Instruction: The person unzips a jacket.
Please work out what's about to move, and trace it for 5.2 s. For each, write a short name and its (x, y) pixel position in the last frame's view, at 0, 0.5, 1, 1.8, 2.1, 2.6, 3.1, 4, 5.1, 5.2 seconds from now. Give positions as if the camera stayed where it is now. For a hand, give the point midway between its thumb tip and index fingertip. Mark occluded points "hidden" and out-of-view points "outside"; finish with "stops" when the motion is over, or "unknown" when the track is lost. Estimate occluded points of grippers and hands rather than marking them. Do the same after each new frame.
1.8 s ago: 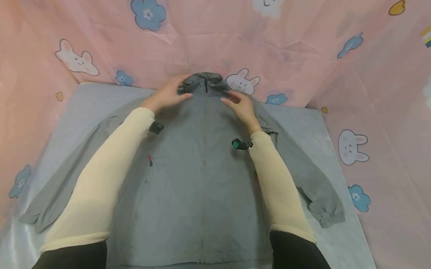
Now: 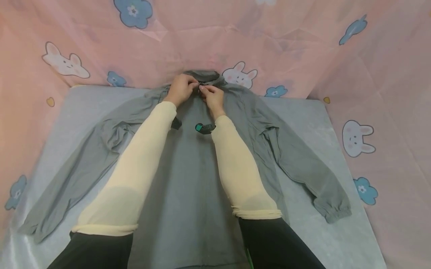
left hand: (205, 84) (205, 83) (206, 80) (205, 77) (208, 88) (203, 98) stops
right hand: (206, 88) (205, 90) (205, 91) (205, 95) (206, 96) (206, 95) (205, 98) (206, 107) (206, 113) (206, 112)

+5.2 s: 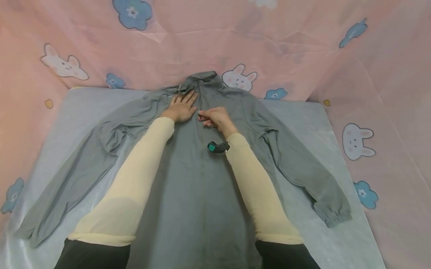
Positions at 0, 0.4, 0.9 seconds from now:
right hand: (205, 114) (206, 116) (206, 123)

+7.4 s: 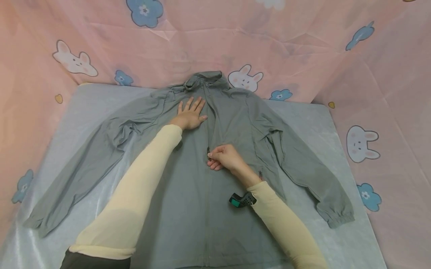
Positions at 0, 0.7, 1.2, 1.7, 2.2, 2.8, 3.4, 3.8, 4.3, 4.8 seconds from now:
left hand: (212, 108) (214, 111) (215, 128) unknown
right hand: (214, 156) (214, 157) (214, 156) (214, 158) (215, 164) (214, 169) (214, 175) (213, 180) (212, 181) (212, 175)

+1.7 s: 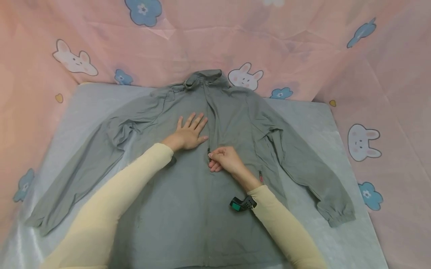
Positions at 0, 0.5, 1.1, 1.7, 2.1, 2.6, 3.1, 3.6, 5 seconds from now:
right hand: (214, 157) (215, 163) (214, 168) (213, 174) (213, 179) (212, 180) (212, 174) stops

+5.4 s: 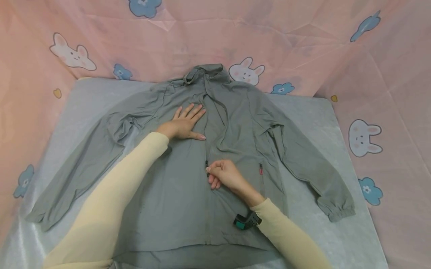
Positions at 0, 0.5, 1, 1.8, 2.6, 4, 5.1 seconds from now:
right hand: (213, 172) (213, 180) (213, 181) (212, 170) (212, 167) (211, 193) (209, 186)

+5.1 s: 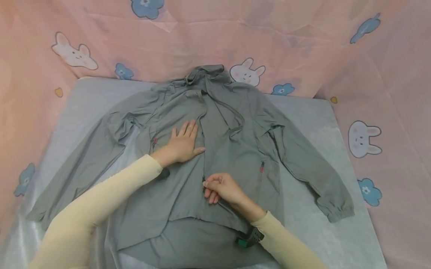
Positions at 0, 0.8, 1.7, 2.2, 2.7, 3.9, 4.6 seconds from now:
right hand: (209, 186) (212, 169) (208, 191) (208, 207) (209, 205) (214, 210) (213, 205)

